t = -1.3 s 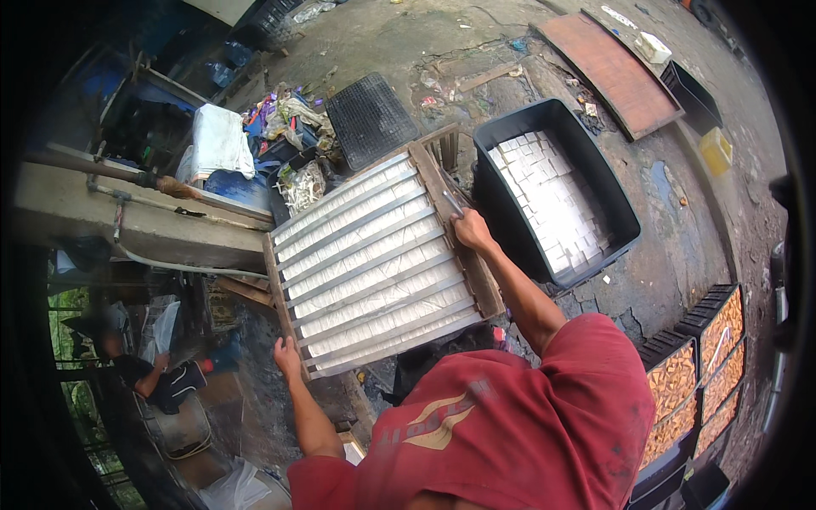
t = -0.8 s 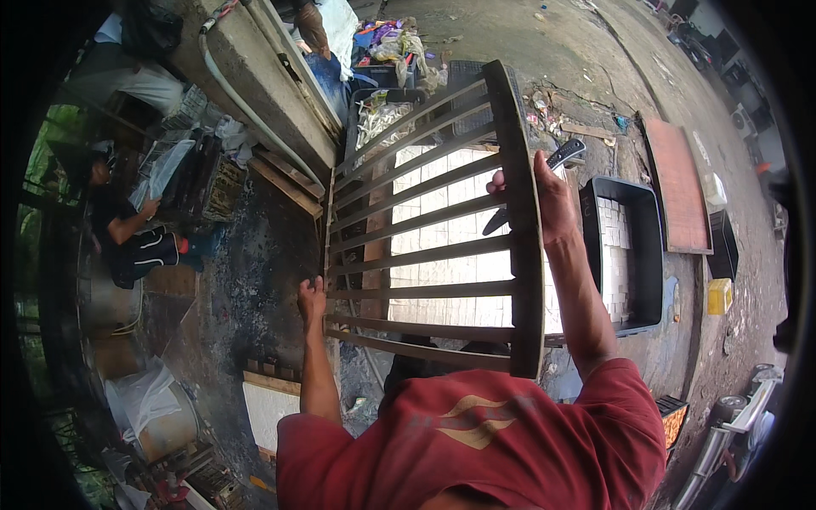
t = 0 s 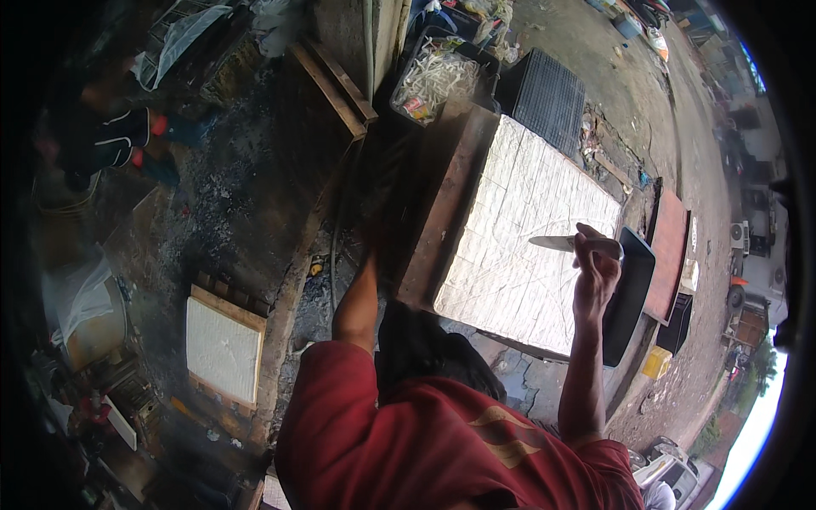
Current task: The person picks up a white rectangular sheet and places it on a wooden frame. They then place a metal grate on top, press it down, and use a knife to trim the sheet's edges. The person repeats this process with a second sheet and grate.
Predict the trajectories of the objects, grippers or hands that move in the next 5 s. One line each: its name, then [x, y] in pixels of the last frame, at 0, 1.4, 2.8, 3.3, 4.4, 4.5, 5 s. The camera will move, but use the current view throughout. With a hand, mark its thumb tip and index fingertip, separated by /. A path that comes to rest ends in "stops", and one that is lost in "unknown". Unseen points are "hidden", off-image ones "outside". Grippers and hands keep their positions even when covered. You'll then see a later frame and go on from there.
black-handled knife: [573, 244] [457, 315] [496, 375] [485, 266] [534, 325] [515, 280] [503, 268]
left hand: [400, 213]/[386, 194] [446, 333]/[451, 308] [462, 321]/[486, 302] [471, 285]/[464, 244] [493, 319]/[498, 282] [485, 271]/[478, 231] [479, 259]/[473, 226]
right hand: [581, 235]/[578, 229] [464, 344]/[464, 317] [507, 398]/[505, 377] [491, 294]/[491, 266] [535, 352]/[543, 330] [518, 306]/[525, 279] [508, 298]/[511, 269]

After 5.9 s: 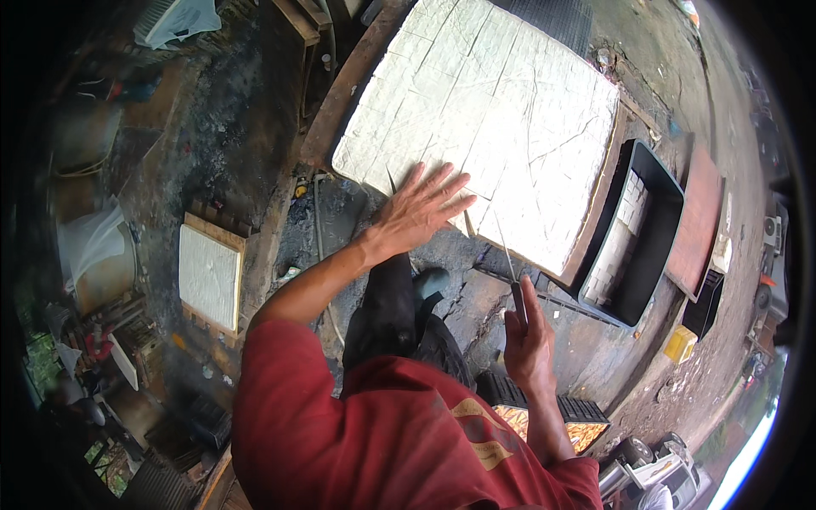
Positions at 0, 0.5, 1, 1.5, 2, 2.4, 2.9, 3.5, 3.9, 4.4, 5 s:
black-handled knife: [513, 272] [427, 65] [456, 131] [497, 221] [547, 226] [443, 50] [474, 111] [517, 201] [543, 279] [506, 101] [466, 56]
left hand: [449, 224]/[472, 192] [414, 85]/[403, 53] [410, 100]/[405, 74] [469, 222]/[467, 182] [487, 242]/[500, 191] [429, 64]/[414, 33] [423, 69]/[416, 48] [475, 200]/[470, 169] [506, 250]/[528, 223] [465, 98]/[450, 63] [435, 38]/[425, 17]
right hand: [512, 314]/[522, 277] [438, 98]/[435, 68] [467, 174]/[467, 133] [509, 264]/[508, 226] [547, 276]/[560, 236] [454, 79]/[449, 50] [489, 147]/[483, 111] [526, 239]/[527, 208] [552, 314]/[553, 285] [515, 131]/[519, 99] [479, 85]/[475, 53]

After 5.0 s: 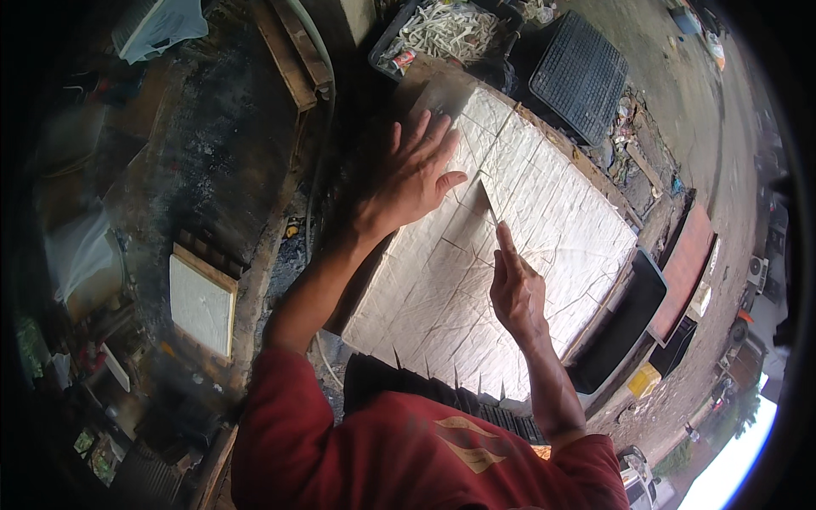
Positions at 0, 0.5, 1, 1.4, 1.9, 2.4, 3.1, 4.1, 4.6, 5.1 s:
black-handled knife: [493, 217] [517, 311] [524, 365] [524, 404] [560, 350] [488, 115] [534, 279] [544, 384] [564, 270] [531, 157]
left hand: [462, 181]/[455, 136] [461, 293]/[460, 257] [484, 361]/[486, 334] [510, 394]/[527, 374] [497, 344]/[498, 304] [468, 304]/[460, 252] [467, 290]/[461, 242] [456, 267]/[451, 222] [466, 290]/[461, 244] unknown
right hand: [498, 258]/[505, 222] [514, 342]/[526, 318] [524, 388]/[531, 369] [526, 428]/[532, 410] [556, 374]/[569, 352] [498, 154]/[500, 125] [534, 313]/[544, 286] [547, 407]/[551, 389] [563, 296]/[572, 269] [534, 195]/[543, 164]

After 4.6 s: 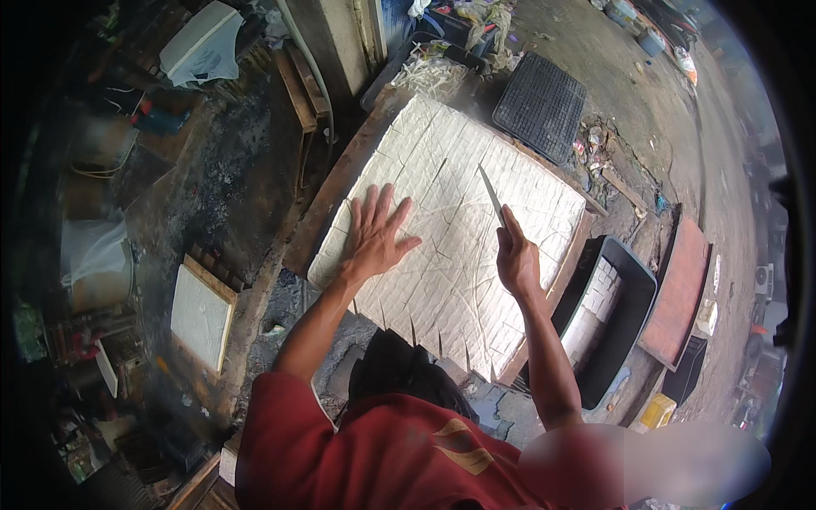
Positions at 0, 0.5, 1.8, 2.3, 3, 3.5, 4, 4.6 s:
black-handled knife: [497, 208] [458, 131] [535, 342] [501, 168] [520, 227] [537, 288] [541, 228] [526, 197]
right hand: [502, 231]/[506, 208] [465, 158]/[468, 134] [542, 367]/[543, 347] [505, 187]/[508, 166] [525, 255]/[526, 229] [541, 316]/[543, 294] [546, 250]/[548, 228] [530, 221]/[532, 196]

